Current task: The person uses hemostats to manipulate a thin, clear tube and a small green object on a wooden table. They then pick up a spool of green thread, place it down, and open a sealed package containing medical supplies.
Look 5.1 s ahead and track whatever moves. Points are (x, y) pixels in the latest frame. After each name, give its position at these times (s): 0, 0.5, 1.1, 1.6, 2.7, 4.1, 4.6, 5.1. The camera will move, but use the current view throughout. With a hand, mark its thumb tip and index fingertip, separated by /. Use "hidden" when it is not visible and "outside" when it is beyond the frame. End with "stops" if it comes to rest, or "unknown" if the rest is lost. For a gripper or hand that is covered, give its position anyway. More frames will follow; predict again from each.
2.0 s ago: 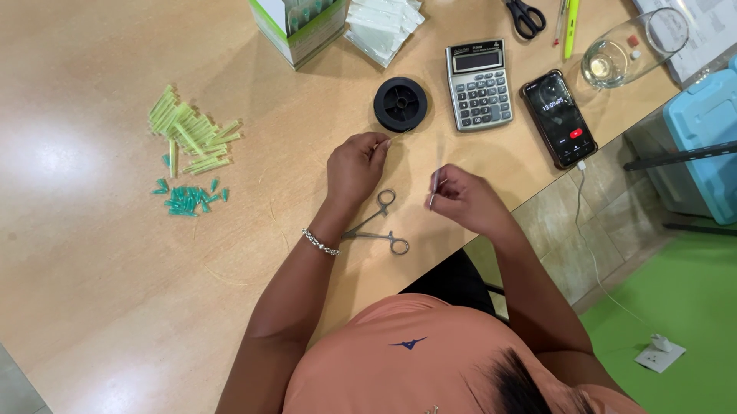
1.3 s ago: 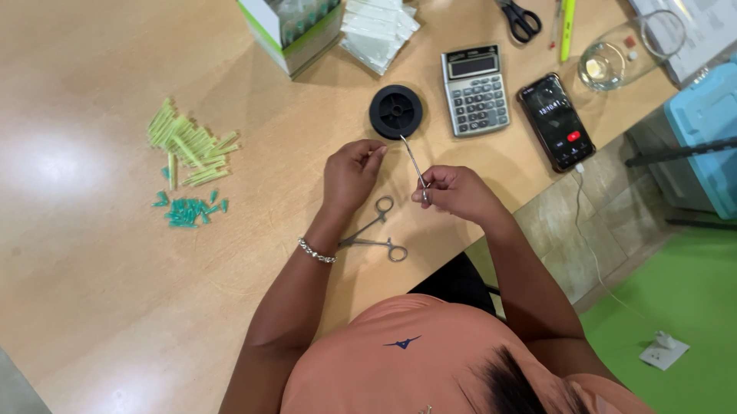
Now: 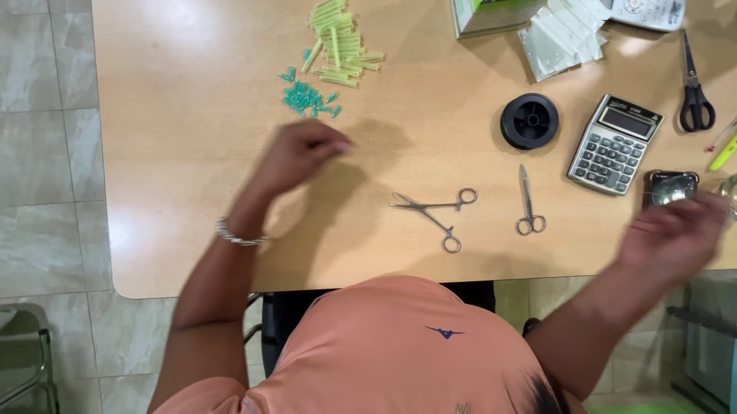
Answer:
blister strip of teal needles: hidden hidden hidden hidden (388, 95) (338, 216) (342, 207) (340, 202)
white printed needle blister strips: hidden hidden hidden hidden (455, 119) outside outside hidden
left hand: (349, 147)/(349, 146) (387, 125)/(388, 123) (486, 34)/(474, 24) outside (324, 62)/(316, 56) (323, 182)/(332, 180) (329, 186)/(334, 173) (330, 187)/(325, 178)
right hand: (707, 202)/(712, 201) (556, 151)/(557, 143) (482, 156)/(485, 143) (504, 155)/(503, 150) (452, 139)/(463, 118) outside outside (482, 59)/(472, 72)

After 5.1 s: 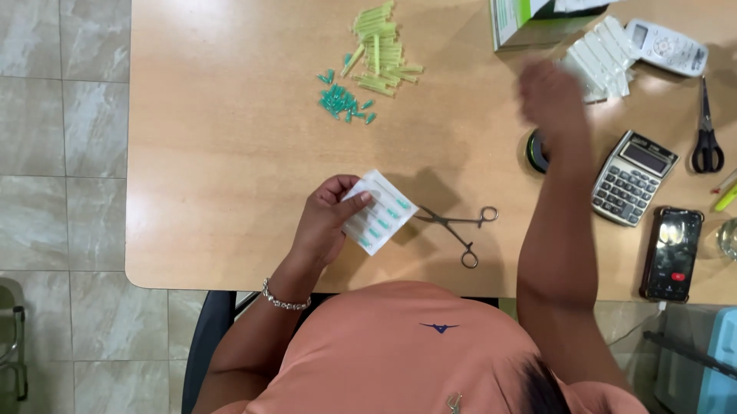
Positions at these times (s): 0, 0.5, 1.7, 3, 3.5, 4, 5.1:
steel hemostat forceps: (455, 228) (460, 205) (515, 206) stops
blister strip of teal needles: (377, 212) (394, 188) (420, 232) (422, 218) (419, 215) (413, 207) (424, 197)
left hand: (370, 196)/(363, 187) (387, 173)/(384, 168) (428, 217)/(429, 218) (439, 219)/(436, 212) (422, 207)/(416, 209) (417, 198)/(414, 200) (425, 208)/(424, 203)
right hand: (528, 86)/(516, 98) (469, 223)/(466, 211) (442, 209)/(442, 234) (447, 207)/(446, 231) (437, 203)/(447, 232) (429, 208)/(445, 229) (439, 208)/(447, 233)

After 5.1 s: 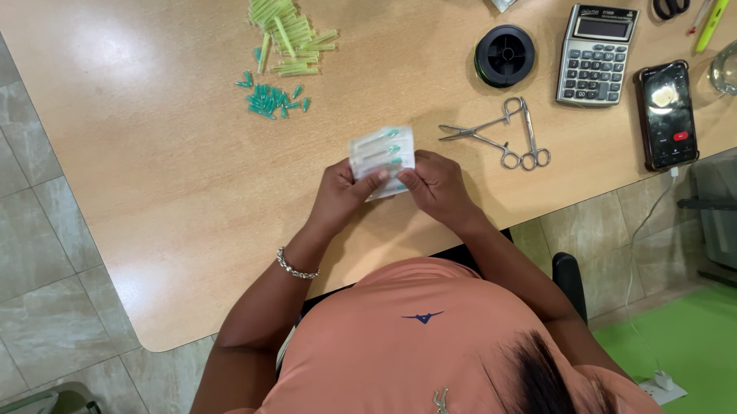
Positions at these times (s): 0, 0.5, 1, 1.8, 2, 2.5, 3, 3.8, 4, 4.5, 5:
blister strip of teal needles: (382, 161) (393, 157) (381, 150) (379, 147) (387, 146) (364, 133) (382, 156) (358, 143) (364, 148) (390, 183) (366, 151)
pair of capped teal needles: hidden hidden hidden hidden hidden (410, 149) (400, 137) (378, 113) stops
capped teal needle: hidden hidden hidden hidden hidden hidden hidden (417, 147) (405, 155) (394, 139) hidden
left hand: (389, 171)/(387, 167) (387, 179)/(385, 185) (388, 177)/(388, 179) (387, 174)/(384, 173) (379, 164)/(387, 167) (358, 154)/(367, 156) (381, 172)/(385, 175) (342, 154)/(346, 159) (350, 158)/(353, 161) (379, 184)/(376, 193) (353, 157)/(355, 161)
right hand: (399, 166)/(420, 187) (396, 171)/(420, 188) (400, 165)/(422, 187) (406, 164)/(403, 153) (410, 160)/(409, 155) (428, 146)/(426, 143) (408, 151)/(404, 136) (431, 149)/(433, 141) (417, 158)/(417, 147) (415, 158)/(414, 149) (420, 152)/(417, 135)

